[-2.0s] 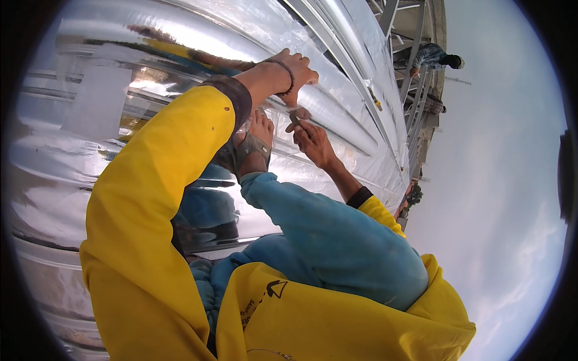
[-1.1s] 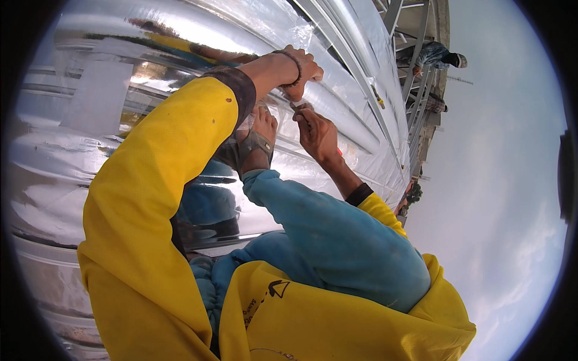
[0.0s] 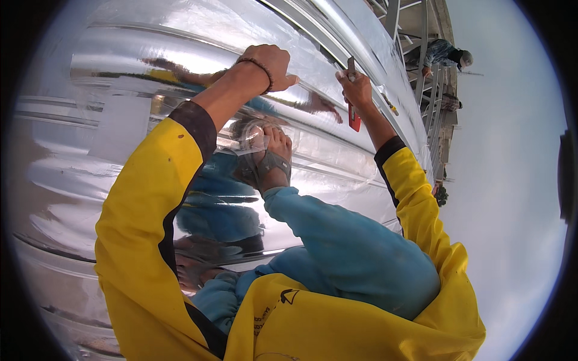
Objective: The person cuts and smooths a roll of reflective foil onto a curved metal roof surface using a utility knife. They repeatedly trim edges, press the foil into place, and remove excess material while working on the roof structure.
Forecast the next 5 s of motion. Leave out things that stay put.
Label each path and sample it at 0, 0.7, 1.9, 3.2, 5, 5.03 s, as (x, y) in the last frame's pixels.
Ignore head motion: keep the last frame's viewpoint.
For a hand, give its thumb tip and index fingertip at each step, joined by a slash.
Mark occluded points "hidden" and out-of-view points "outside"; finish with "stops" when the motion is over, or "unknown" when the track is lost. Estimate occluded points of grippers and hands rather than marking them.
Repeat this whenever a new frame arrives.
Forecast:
red utility knife: (353, 97) (308, 83) (324, 84) outside (292, 15) (292, 16)
roll of reflective foil: (248, 77) (217, 73) (207, 62) (245, 76) stops
left hand: (297, 78)/(276, 69) (113, 8)/(118, 21) (87, 65)/(89, 66) (280, 24)/(258, 46) (286, 48)/(270, 68) (286, 49)/(270, 68)
right hand: (335, 76)/(339, 79) (299, 81)/(298, 77) (321, 46)/(309, 56) outside (286, 22)/outside (286, 23)/outside

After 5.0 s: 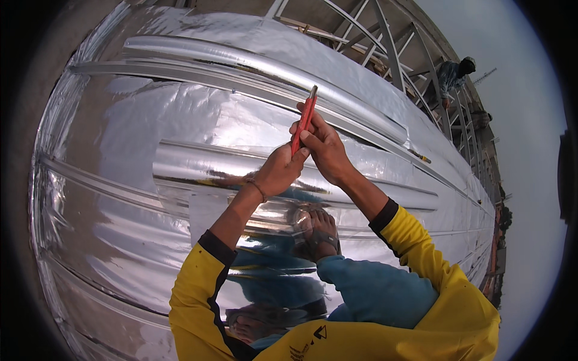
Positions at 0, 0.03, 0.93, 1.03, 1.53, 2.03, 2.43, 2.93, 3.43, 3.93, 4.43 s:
red utility knife: (304, 122) (305, 122) (293, 112) (293, 114) (308, 121) (316, 124) (314, 121) (314, 130) (315, 128) (304, 131) (315, 133)
left hand: (307, 149)/(302, 164) (307, 149)/(302, 164) (302, 143)/(300, 139) (301, 144)/(299, 139) (311, 151)/(300, 148) (311, 154)/(301, 150) (312, 150)/(300, 149) (309, 158)/(299, 155) (307, 160)/(295, 154) (295, 157)/(288, 152) (299, 158)/(291, 150)
right hand: (301, 131)/(300, 107) (301, 131)/(299, 107) (297, 140)/(304, 121) (298, 141)/(302, 127) (308, 136)/(314, 140) (311, 142)/(317, 142) (314, 144)/(317, 138) (310, 147)/(313, 146) (308, 146)/(311, 147) (302, 151)/(306, 150) (307, 148)/(302, 155)

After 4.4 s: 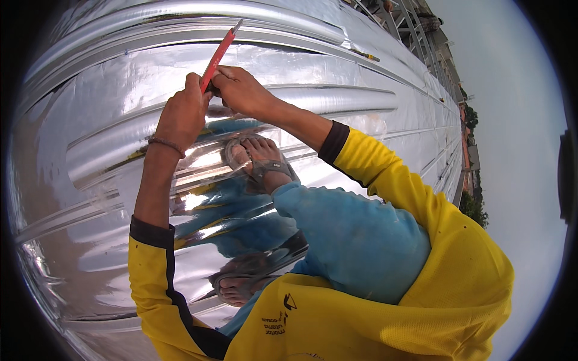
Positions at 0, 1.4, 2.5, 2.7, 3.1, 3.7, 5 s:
red utility knife: (218, 58) (277, 59) (164, 178) (161, 182) (255, 150) (490, 202) (397, 128)
roll of reflective foil: (226, 111) (222, 116) (215, 108) (213, 105) (223, 96) (230, 101) (232, 115)
clear plastic wrapper with label: (129, 185) (129, 185) (129, 185) (136, 210) (209, 190) (467, 190) (371, 134)
left hand: (208, 92)/(197, 87) (74, 130)/(67, 134) (75, 146)/(79, 150) (77, 149)/(80, 154) (76, 126)/(77, 141) (71, 129)/(64, 144) (66, 153)/(67, 154)
right hand: (210, 78)/(210, 88) (267, 68)/(267, 71) (172, 189)/(157, 172) (166, 185)/(160, 176) (248, 161)/(254, 160) (473, 192)/(476, 188) (394, 113)/(390, 118)

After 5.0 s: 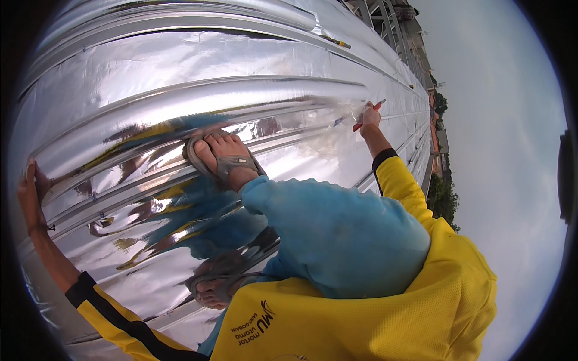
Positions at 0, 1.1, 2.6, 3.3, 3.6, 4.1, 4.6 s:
red utility knife: (368, 116) (446, 103) (215, 9) (192, 57) (174, 91) (189, 92) (202, 58)
roll of reflective foil: (194, 106) (191, 104) (147, 130) stops
clear plastic wrapper with label: (341, 122) (418, 113) (134, 51) (125, 28) (111, 44) (111, 53) (119, 60)
left hand: (30, 168)/(32, 168) (29, 165)/(25, 175) (117, 74)/(109, 51) (109, 67)/(124, 61) (120, 80)/(124, 68) (110, 76)/(109, 71) (111, 75)/(110, 74)
right hand: (366, 100)/(361, 105) (442, 84)/(442, 95) (175, 11)/(186, 7) (177, 24)/(172, 32) (165, 47)/(154, 64) (187, 43)/(176, 57) (169, 49)/(180, 48)

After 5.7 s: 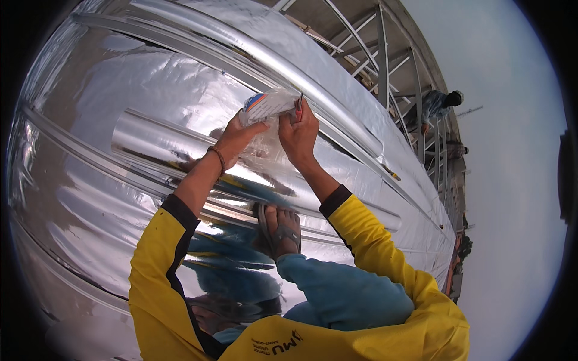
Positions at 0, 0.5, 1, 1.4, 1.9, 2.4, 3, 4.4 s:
red utility knife: (299, 110) (268, 149) (280, 137) (296, 141) (380, 176) (316, 188) (316, 186) (310, 179)
roll of reflective foil: (257, 174) (257, 174) (257, 174) (257, 174) (257, 174) (289, 186) stops
clear plastic wrapper with label: (268, 110) (248, 121) (262, 149) (275, 166) (392, 206) stops
left hand: (266, 121)/(261, 110) (243, 118)/(248, 110) (256, 135)/(263, 128) (226, 101)/(233, 108) (253, 119)/(248, 125) (238, 141)/(231, 133) (238, 138)/(229, 132) (227, 138)/(209, 140)
right hand: (284, 113)/(288, 104) (262, 153)/(270, 124) (261, 156)/(280, 125) (280, 167)/(280, 151) (370, 165)/(370, 166) (310, 191)/(316, 185) (309, 189)/(316, 186) (306, 182)/(315, 181)

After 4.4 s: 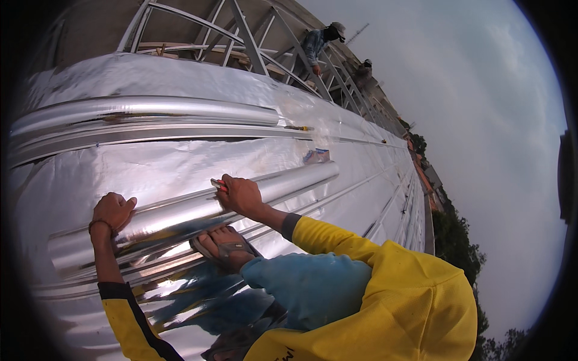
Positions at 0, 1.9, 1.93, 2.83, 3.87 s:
red utility knife: (220, 187) (227, 190) (226, 189) (215, 230) (228, 183)
roll of reflective foil: (194, 210) (194, 214) (193, 214) (180, 211) (169, 217)
left hand: (132, 201)/(121, 213) (62, 216)/(61, 230) (55, 221)/(55, 234) (55, 230)/(48, 238) (50, 233)/(48, 226)
right hand: (219, 192)/(226, 186) (222, 198)/(231, 191) (222, 197)/(231, 191) (217, 227)/(196, 212) (221, 190)/(223, 186)

